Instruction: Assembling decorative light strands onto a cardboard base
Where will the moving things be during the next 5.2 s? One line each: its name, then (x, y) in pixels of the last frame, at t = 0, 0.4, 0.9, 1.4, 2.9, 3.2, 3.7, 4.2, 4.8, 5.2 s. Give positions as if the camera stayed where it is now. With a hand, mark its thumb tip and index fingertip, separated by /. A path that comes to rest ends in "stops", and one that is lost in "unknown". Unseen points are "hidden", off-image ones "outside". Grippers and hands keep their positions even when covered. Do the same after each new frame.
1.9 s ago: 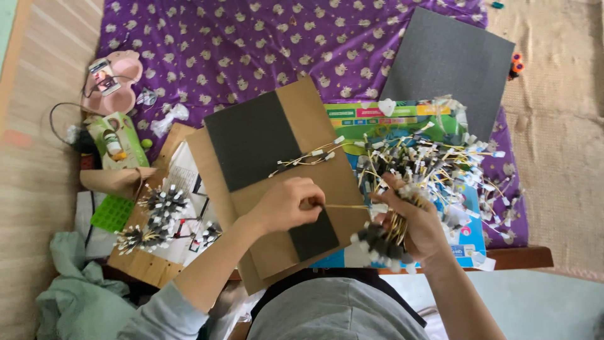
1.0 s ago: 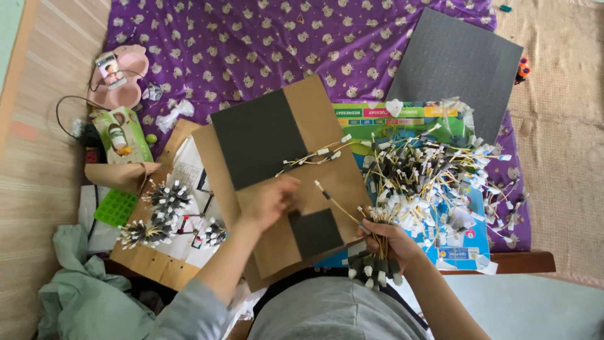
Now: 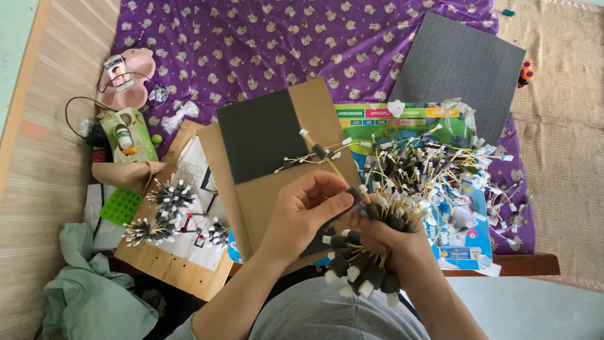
bundle of foam-wrapped yellow wires: (379, 244) (381, 247) (378, 247) (383, 243) (383, 239) (378, 254) (388, 255) (396, 240) (403, 240) (401, 235)
yellow wire with white connectors: (334, 168) (338, 179) (330, 186) (324, 177) (323, 175) (305, 221) (318, 253) (322, 221) (326, 181) (332, 178)
black foam strip: (345, 201) (337, 205) (338, 209) (333, 204) (338, 213) (344, 218) (348, 218) (324, 229) (363, 209) (364, 211)
left hand: (351, 199)/(347, 194) (343, 196)/(348, 171) (348, 201)/(354, 190) (342, 194)/(345, 193) (357, 207)/(362, 214) (343, 220)/(352, 209) (335, 197)/(349, 183) (356, 232)/(367, 218) (368, 241)/(372, 213) (357, 238)/(347, 240)
right hand: (359, 222)/(358, 217) (363, 221)/(359, 207) (367, 222)/(361, 205) (367, 216)/(367, 200) (359, 217)/(370, 212) (377, 223)/(370, 233) (370, 240)/(376, 236) (379, 211)/(395, 220) (390, 214)/(383, 208) (388, 209)/(401, 196)

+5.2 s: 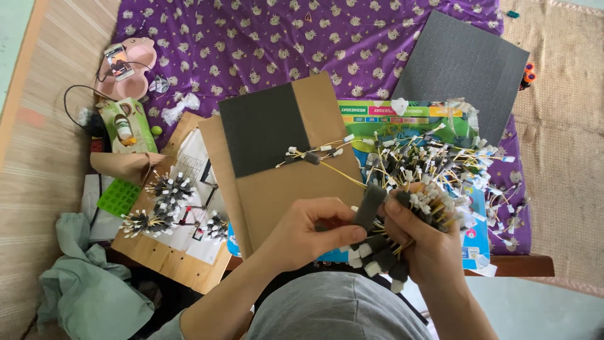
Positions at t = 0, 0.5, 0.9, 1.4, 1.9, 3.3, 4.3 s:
bundle of foam-wrapped yellow wires: (406, 231) (397, 242) (401, 243) (393, 237) (407, 232) (372, 238) (383, 234)
yellow wire with white connectors: (338, 173) (324, 195) (320, 205) (331, 187) hidden hidden hidden
yellow wire with white connectors: (315, 154) (315, 154) (315, 154) (315, 154) (315, 154) (358, 187) (337, 185)
black foam strip: hidden hidden hidden hidden (314, 215) (317, 217) (337, 209)
left hand: (362, 233)/(351, 235) (360, 209)/(371, 187) (360, 231)/(364, 173) (358, 216)/(365, 220) (336, 173)/(339, 173) (324, 225)/(324, 211) (353, 199)/(351, 192)
right hand: (393, 205)/(406, 192) (386, 218)/(384, 211) (387, 213)/(389, 211) (380, 207)/(391, 215) (400, 205)/(406, 195) (358, 212)/(361, 213) (372, 210)/(371, 201)

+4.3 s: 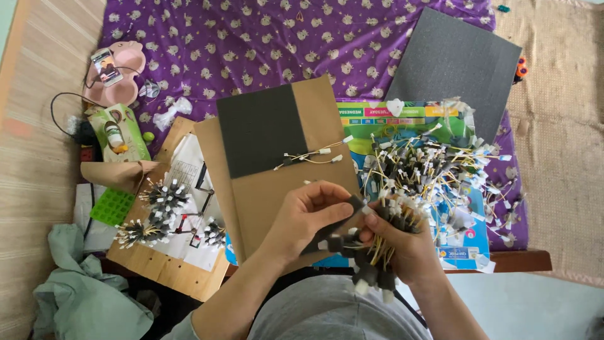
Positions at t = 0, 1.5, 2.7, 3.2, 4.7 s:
bundle of foam-wrapped yellow wires: (382, 242) (384, 239) (400, 259) (404, 253) (402, 254)
yellow wire with white connectors: (335, 195) (343, 185) (335, 236) (341, 204) (312, 219)
black foam strip: (335, 222) (345, 226) (360, 213) (374, 214) (367, 224)
left hand: (351, 209)/(348, 201) (362, 201)/(339, 205) (354, 206)/(359, 156) (355, 233)/(368, 226) (351, 217)/(366, 198)
right hand: (370, 218)/(369, 208) (356, 220)/(370, 221) (373, 234)/(378, 233) (393, 213)/(391, 210) (385, 229)/(381, 220)

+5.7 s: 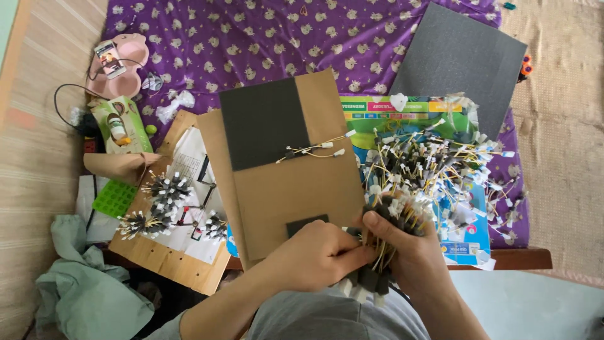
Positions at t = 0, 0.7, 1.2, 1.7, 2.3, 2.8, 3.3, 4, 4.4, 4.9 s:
bundle of foam-wrapped yellow wires: (387, 241) (386, 232) (377, 224) (368, 239) (364, 237) (363, 237) (364, 239) (377, 245) stops
yellow wire with white connectors: (315, 155) (328, 163) (337, 187) (330, 198) (328, 197) (327, 195) (310, 207) (312, 202) (330, 191) (333, 188)
yellow wire with white connectors: (328, 144) (328, 144) (325, 159) (316, 158) stops
yellow wire with white connectors: (303, 152) (304, 168) (305, 174) (294, 179) stops
black foam strip: (308, 222) (308, 222) (308, 222) (315, 224) (305, 227) (290, 224) (285, 246) (290, 241) (334, 234) (345, 220)
left hand: (374, 252)/(333, 269) (327, 165)/(324, 165) (310, 190)/(312, 184) (326, 232)/(326, 220) (307, 223)/(307, 209) (298, 230)/(294, 217) (313, 227)/(322, 202) (325, 222)/(337, 212) (346, 206)/(353, 182) (353, 206)/(353, 182)
right hand: (369, 215)/(374, 206) (370, 199)/(372, 196) (357, 196)/(365, 208) (348, 207)/(349, 211) (349, 208)/(349, 212) (348, 207)/(349, 212) (341, 223)/(342, 207) (361, 216)/(362, 209) (369, 208)/(367, 205) (368, 211)/(368, 205)

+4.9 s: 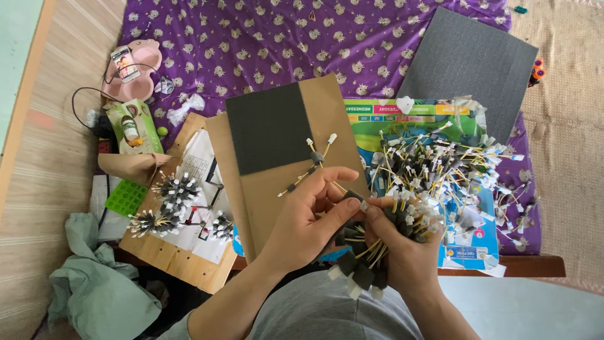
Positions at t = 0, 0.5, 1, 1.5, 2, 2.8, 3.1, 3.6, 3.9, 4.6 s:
bundle of foam-wrapped yellow wires: (385, 244) (385, 242) (388, 245) (401, 246) (404, 276) (417, 270) (416, 269) (411, 260) (407, 254) (398, 257)
yellow wire with white connectors: (335, 181) (337, 183) (336, 182) (339, 175) (328, 261) (348, 200) (356, 189) (333, 196) (321, 199) (313, 215)
black foam strip: (343, 210) (339, 225) (337, 236) (353, 209) (354, 240) (385, 230) (386, 229) (372, 222) (367, 218) (358, 222)
left hand: (356, 203)/(356, 179) (354, 198)/(334, 199) (359, 200)/(321, 213) (347, 227)/(341, 230) (336, 202)/(359, 205) (359, 247)/(381, 239) (372, 237)/(380, 229) (367, 243)/(379, 197) (365, 236)/(380, 201) (365, 233)/(367, 215)
right hand: (372, 210)/(372, 204) (371, 207)/(371, 202) (363, 231)/(365, 218) (386, 204)/(388, 201) (376, 252)/(379, 242) (404, 226)/(406, 220) (403, 234)/(405, 224) (392, 232)/(394, 226) (383, 227)/(387, 221) (375, 216)/(373, 209)

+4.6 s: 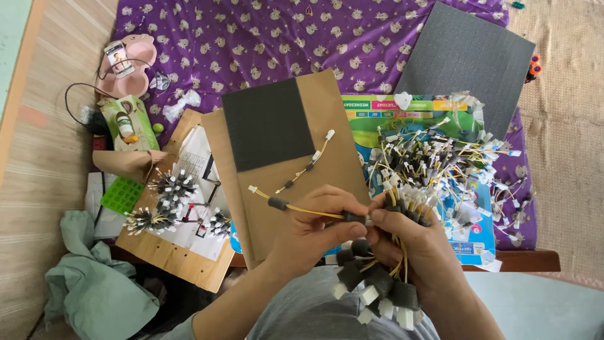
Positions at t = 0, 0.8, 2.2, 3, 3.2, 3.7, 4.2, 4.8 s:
bundle of foam-wrapped yellow wires: (394, 253) (390, 226) (368, 223) (369, 199) (380, 212) (380, 213) (375, 234) (386, 238)
yellow wire with white connectors: (318, 154) (319, 151) (338, 173) (340, 175) (347, 191) (366, 182) (353, 176) (339, 177)
yellow wire with white connectors: (297, 177) (302, 167) (324, 172) (312, 168) (309, 166) (308, 159) hidden hidden
left hand: (361, 229)/(364, 212) (311, 165)/(310, 163) (329, 173)/(330, 155) (332, 183)/(336, 170) (316, 172)/(317, 167) (363, 197)/(363, 188) (339, 152)/(341, 146) (325, 159)/(332, 153)
right hand: (372, 212)/(370, 206) (374, 195)/(377, 198) (341, 204)/(349, 206) (358, 198)/(353, 183) (368, 180)/(375, 187) (367, 187)/(368, 186) (363, 211)/(345, 198) (365, 217)/(360, 211)

